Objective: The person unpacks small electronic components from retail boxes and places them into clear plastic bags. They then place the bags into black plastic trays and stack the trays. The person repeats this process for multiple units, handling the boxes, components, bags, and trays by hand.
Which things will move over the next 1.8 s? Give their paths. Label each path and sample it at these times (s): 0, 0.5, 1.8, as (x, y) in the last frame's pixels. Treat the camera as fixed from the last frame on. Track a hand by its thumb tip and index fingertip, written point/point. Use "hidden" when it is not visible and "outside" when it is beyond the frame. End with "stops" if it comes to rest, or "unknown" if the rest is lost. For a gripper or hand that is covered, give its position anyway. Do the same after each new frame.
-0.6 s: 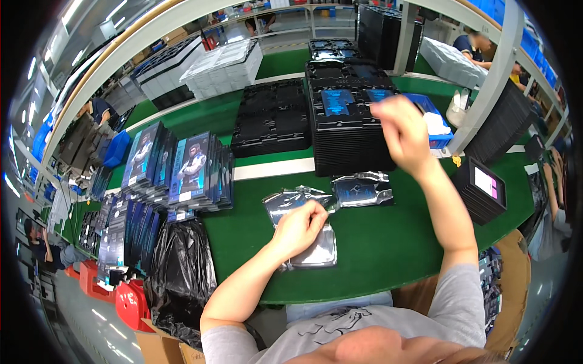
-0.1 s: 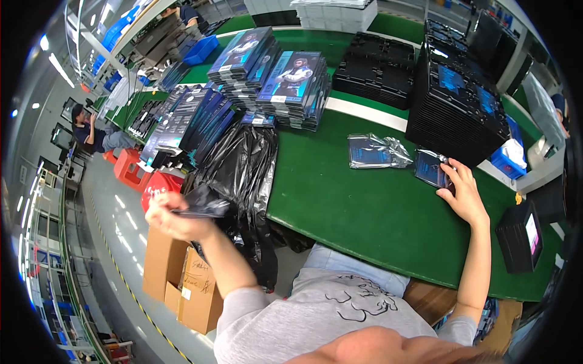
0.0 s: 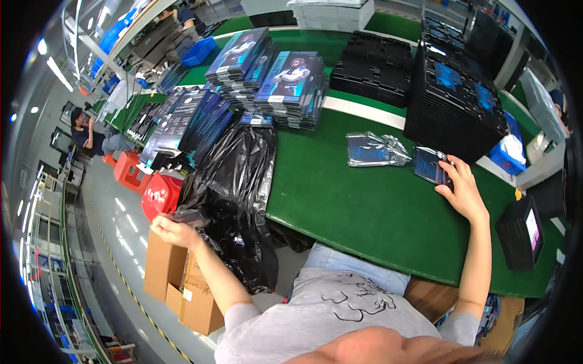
black drive in anti-static bag: (432, 167) (431, 164) (392, 183)
left hand: (162, 217)/(169, 218) (205, 220)/(201, 225) (405, 169)/(404, 162)
right hand: (439, 190)/(442, 163) (439, 184)/(443, 173) (415, 187)/(418, 190)

